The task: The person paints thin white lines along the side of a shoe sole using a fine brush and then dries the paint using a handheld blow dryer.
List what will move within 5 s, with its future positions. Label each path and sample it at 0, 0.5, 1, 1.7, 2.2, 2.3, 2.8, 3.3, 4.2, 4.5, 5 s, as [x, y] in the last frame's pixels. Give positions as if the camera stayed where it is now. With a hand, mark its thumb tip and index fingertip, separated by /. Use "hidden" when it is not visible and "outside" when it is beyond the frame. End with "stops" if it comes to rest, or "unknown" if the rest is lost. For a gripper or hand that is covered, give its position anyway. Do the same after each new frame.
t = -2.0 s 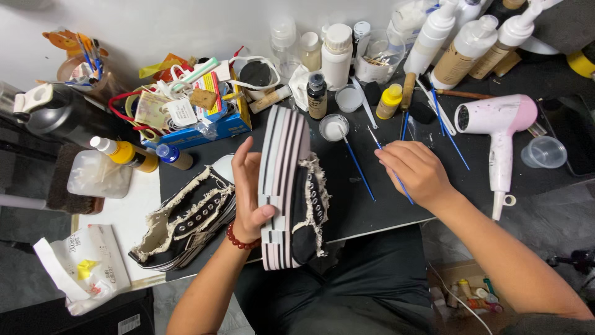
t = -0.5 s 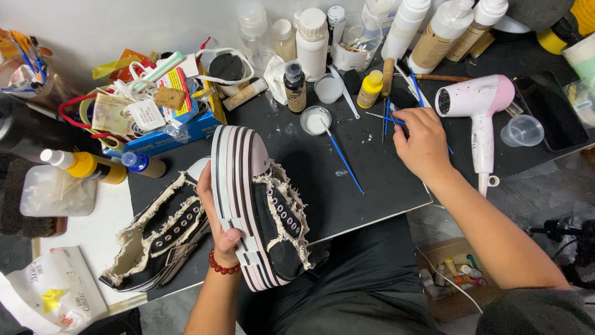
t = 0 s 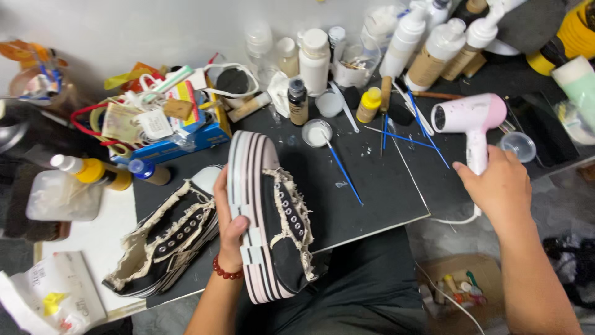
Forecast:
black frayed canvas sneaker with striped platform sole: [266, 219] [284, 241] [277, 236] [275, 231] stops
pink and white blow dryer: [471, 118] [419, 152] [330, 143] [269, 109] [280, 99] [280, 99] [282, 102] [283, 112] [283, 114] [286, 106] [278, 121]
left hand: [241, 219]/[230, 164] [277, 229]/[244, 191] [274, 225]/[237, 190] [245, 155]/[247, 158] [241, 145]/[242, 137] [244, 148]/[243, 144] [235, 142]/[242, 146] [253, 150]/[254, 154] [252, 149]/[254, 148] stops
right hand: [465, 162]/[487, 152] [433, 186]/[457, 161] [369, 168]/[386, 139] [329, 131]/[333, 97] [327, 122]/[338, 100] [328, 124]/[338, 102] [329, 126]/[335, 100] [324, 138]/[338, 107] [325, 138]/[339, 109] [327, 132]/[340, 104] [325, 143]/[333, 115]

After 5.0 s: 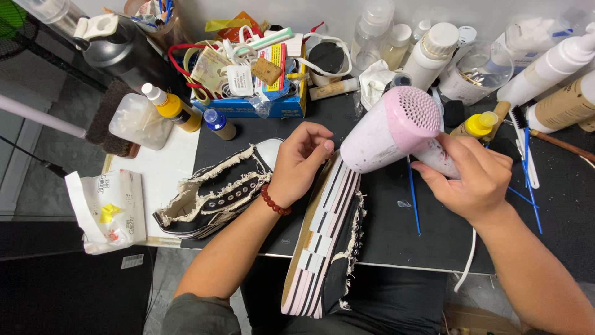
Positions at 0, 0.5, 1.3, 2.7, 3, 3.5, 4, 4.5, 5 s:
black frayed canvas sneaker with striped platform sole: [324, 236] [324, 236] [310, 269] [335, 251] [345, 218] [342, 206] [343, 207] [345, 211] [344, 220]
pink and white blow dryer: [394, 131] [423, 113] [410, 168] [449, 128] [499, 72] [483, 83] [492, 82] [487, 87] [488, 97]
left hand: [331, 146]/[329, 138] [324, 215]/[299, 160] [293, 308]/[299, 233] [308, 281]/[323, 211] [318, 230]/[344, 170] [320, 220]/[348, 160] [322, 221]/[352, 164] [325, 222]/[355, 176] [327, 230]/[354, 177]
right hand: [412, 163]/[439, 137] [429, 152]/[461, 130] [430, 193]/[459, 157] [453, 166]/[481, 143] [484, 134]/[502, 106] [476, 134]/[499, 111] [478, 133]/[507, 108] [473, 134]/[507, 112] [478, 140]/[515, 118]

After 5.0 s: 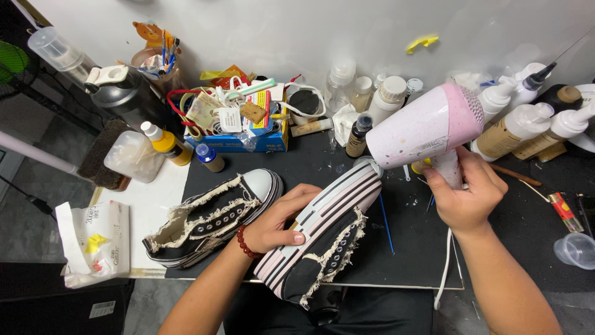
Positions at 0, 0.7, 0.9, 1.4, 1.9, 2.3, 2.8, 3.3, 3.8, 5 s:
pink and white blow dryer: [428, 128] [417, 135] [414, 140] [410, 146] [413, 142] [402, 160] [405, 154] [404, 156] [406, 152] [431, 143]
left hand: [302, 240]/[327, 197] [301, 240]/[327, 197] [302, 239]/[326, 197] [300, 237]/[325, 185] stops
right hand: [425, 163]/[450, 144] [417, 170]/[441, 152] [415, 171]/[440, 152] [415, 171]/[441, 152] [417, 168]/[442, 152] [415, 177]/[436, 164] [413, 176]/[438, 162] [416, 174]/[441, 160] [414, 175]/[439, 161] [422, 173]/[450, 157]

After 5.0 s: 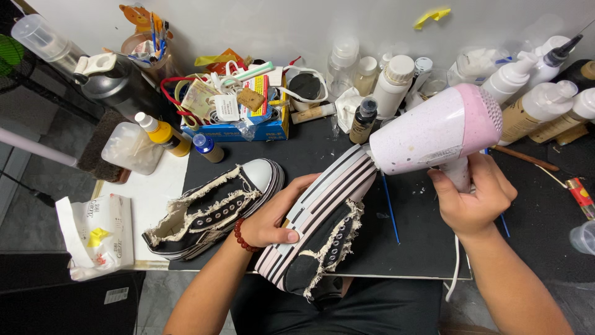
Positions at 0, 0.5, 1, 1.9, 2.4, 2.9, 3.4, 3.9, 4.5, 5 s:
right hand: [428, 165]/[459, 147] [425, 165]/[454, 147] [420, 170]/[449, 152] [423, 171]/[453, 152] [427, 170]/[457, 150] [426, 170]/[457, 152] stops

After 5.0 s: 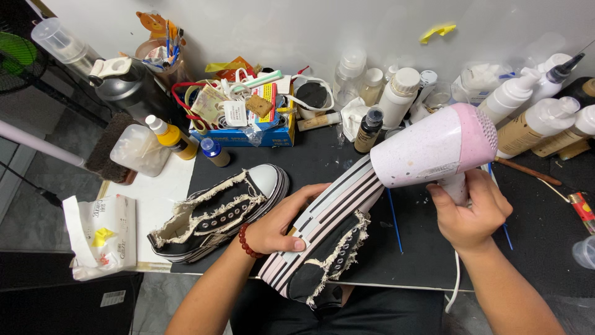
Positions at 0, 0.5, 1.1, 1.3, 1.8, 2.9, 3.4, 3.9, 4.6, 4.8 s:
pink and white blow dryer: [437, 149] [442, 144] [455, 135] [450, 136] [448, 141] [452, 143] [456, 142] [456, 145] [461, 146] [465, 143]
right hand: [427, 179]/[457, 163] [430, 178]/[458, 162] [445, 175]/[473, 157] [442, 176]/[470, 158] [438, 178]/[466, 161] [439, 179]/[467, 164] [440, 179]/[469, 165] [439, 182]/[468, 167] [442, 181]/[472, 169] [444, 179]/[472, 168]

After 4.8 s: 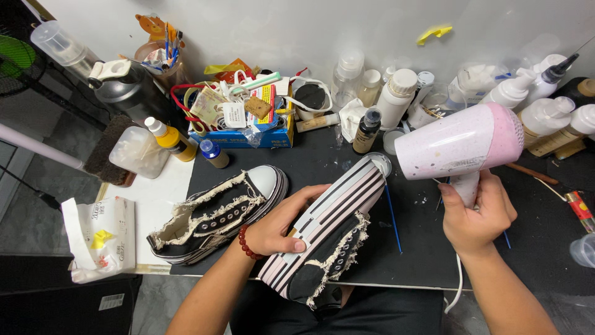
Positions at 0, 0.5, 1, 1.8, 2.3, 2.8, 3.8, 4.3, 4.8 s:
black frayed canvas sneaker with striped platform sole: [324, 233] [323, 233] [325, 234] [311, 252] [311, 253] [313, 234] stops
pink and white blow dryer: [462, 144] [462, 152] [473, 151] [350, 189] [352, 188] [417, 159] [421, 151] [412, 164] [408, 165]
right hand: [441, 180]/[469, 169] [439, 181]/[467, 174] [444, 184]/[473, 171] [402, 198]/[404, 169] [407, 198]/[411, 172] [428, 173]/[454, 160] [433, 173]/[465, 155] [428, 178]/[457, 164] [425, 180]/[456, 160]

